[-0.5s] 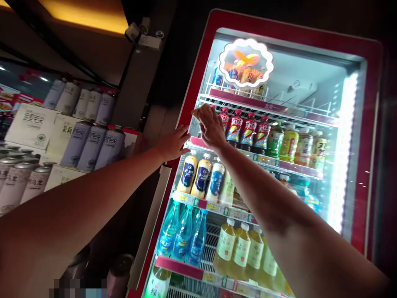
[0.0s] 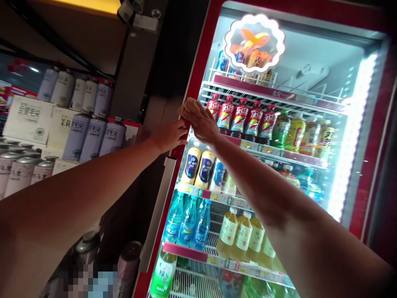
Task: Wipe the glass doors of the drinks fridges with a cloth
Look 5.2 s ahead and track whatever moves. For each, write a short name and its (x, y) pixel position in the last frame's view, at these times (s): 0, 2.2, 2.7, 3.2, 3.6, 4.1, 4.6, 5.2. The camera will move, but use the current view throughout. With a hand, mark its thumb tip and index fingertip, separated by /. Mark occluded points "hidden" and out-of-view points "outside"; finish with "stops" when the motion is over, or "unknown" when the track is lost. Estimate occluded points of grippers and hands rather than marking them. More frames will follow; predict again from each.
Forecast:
beige cleaning cloth: (189, 108) hidden hidden hidden (297, 124) (320, 124) (348, 128) (379, 145)

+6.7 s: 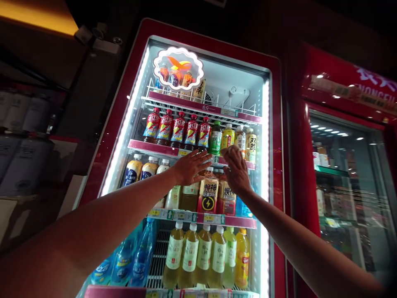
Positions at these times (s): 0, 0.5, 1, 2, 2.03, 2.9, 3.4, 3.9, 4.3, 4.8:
beige cleaning cloth: (231, 153) (200, 155) (182, 148) (154, 123) (153, 122) (118, 114) (124, 127) (133, 137) (162, 141) (188, 153)
left hand: (203, 178)/(212, 164) (177, 169)/(187, 158) (159, 165)/(170, 151) (125, 155)/(136, 142) (124, 155)/(135, 143) (110, 159)/(111, 147) (97, 159)/(102, 135) (119, 158)/(121, 131) (146, 163)/(141, 136) (161, 169)/(157, 145)
right hand: (227, 165)/(227, 150) (201, 166)/(196, 152) (183, 161)/(177, 146) (151, 139)/(146, 124) (149, 138)/(145, 123) (119, 127)/(114, 115) (124, 144)/(113, 131) (131, 154)/(123, 138) (158, 157)/(153, 143) (186, 167)/(181, 155)

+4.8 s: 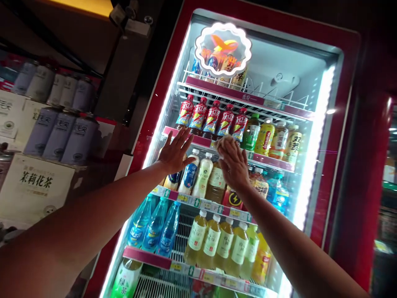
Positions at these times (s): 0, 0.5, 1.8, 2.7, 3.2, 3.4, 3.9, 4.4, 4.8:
beige cleaning cloth: (226, 146) (245, 161) (332, 150) (316, 174) (300, 167) (261, 178) (239, 164) (220, 153) (203, 146)
left hand: (196, 158)/(195, 134) (192, 157)/(191, 137) (192, 158)/(190, 137) (193, 159)/(189, 138) (192, 159)/(191, 143) (191, 161)/(192, 145) (192, 166)/(194, 147) (192, 168)/(193, 149) (181, 165)/(188, 154)
right hand: (221, 160)/(217, 147) (244, 174)/(240, 162) (319, 158)/(319, 143) (306, 187)/(303, 174) (290, 181)/(290, 167) (259, 190)/(256, 176) (235, 178)/(232, 163) (216, 169)/(212, 155) (198, 160)/(195, 146)

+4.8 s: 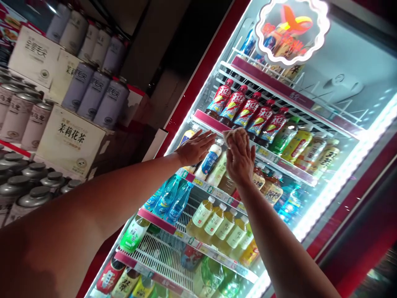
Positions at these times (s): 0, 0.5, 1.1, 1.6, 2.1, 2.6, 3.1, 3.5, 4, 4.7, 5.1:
beige cleaning cloth: (236, 138) (217, 127) (183, 129) (174, 142) (182, 151) (209, 149) (231, 161) (236, 178) (263, 176) (264, 196) (279, 205)
left hand: (208, 151)/(216, 143) (194, 145)/(193, 145) (183, 118)/(187, 106) (183, 122)/(189, 117) (195, 135)/(196, 120) (204, 152)/(202, 129) (201, 157)/(202, 135) (198, 157)/(199, 135) (196, 156)/(198, 137) (234, 188)/(243, 170) (238, 193)/(248, 176)
right hand: (226, 150)/(226, 136) (207, 141)/(207, 126) (178, 139)/(171, 124) (180, 156)/(168, 140) (188, 161)/(175, 149) (208, 162)/(199, 150) (228, 174)/(220, 163) (233, 186)/(225, 179) (253, 189)/(245, 177) (254, 208)/(255, 193) (267, 215)/(268, 201)

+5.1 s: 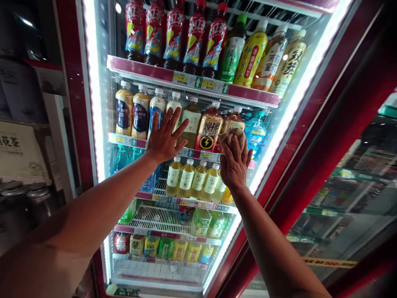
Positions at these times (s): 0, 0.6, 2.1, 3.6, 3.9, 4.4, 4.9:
beige cleaning cloth: (232, 139) (270, 129) (280, 145) (230, 144) (218, 147) (200, 139) (180, 137)
left hand: (186, 142)/(190, 119) (186, 142)/(191, 120) (186, 154)/(187, 132) (171, 163)/(176, 145) (152, 154)/(143, 132) (146, 164)/(138, 142) (140, 160)/(134, 138)
right hand: (222, 154)/(221, 139) (257, 145)/(258, 130) (261, 159)/(268, 144) (213, 159)/(219, 143) (205, 160)/(207, 146) (188, 154)/(190, 139) (170, 152)/(170, 137)

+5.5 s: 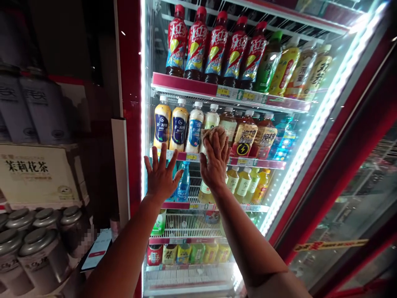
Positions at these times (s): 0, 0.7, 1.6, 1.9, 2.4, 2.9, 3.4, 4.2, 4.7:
beige cleaning cloth: (213, 138) (188, 140) (155, 136) (143, 145) (153, 162) (175, 162) (197, 159) (221, 162) (232, 163)
left hand: (182, 169)/(178, 149) (176, 174)/(170, 152) (164, 185)/(150, 162) (165, 193)/(155, 170) (163, 196)/(147, 176) (177, 187)/(163, 167) (190, 182)/(178, 162) (209, 178)/(203, 157) (220, 177)/(216, 158)
right hand: (201, 156)/(201, 140) (182, 154)/(176, 140) (158, 155)/(143, 137) (146, 162)/(130, 148) (158, 173)/(140, 162) (181, 175)/(168, 163) (201, 173)/(189, 160) (219, 175)/(210, 163) (228, 174)/(220, 164)

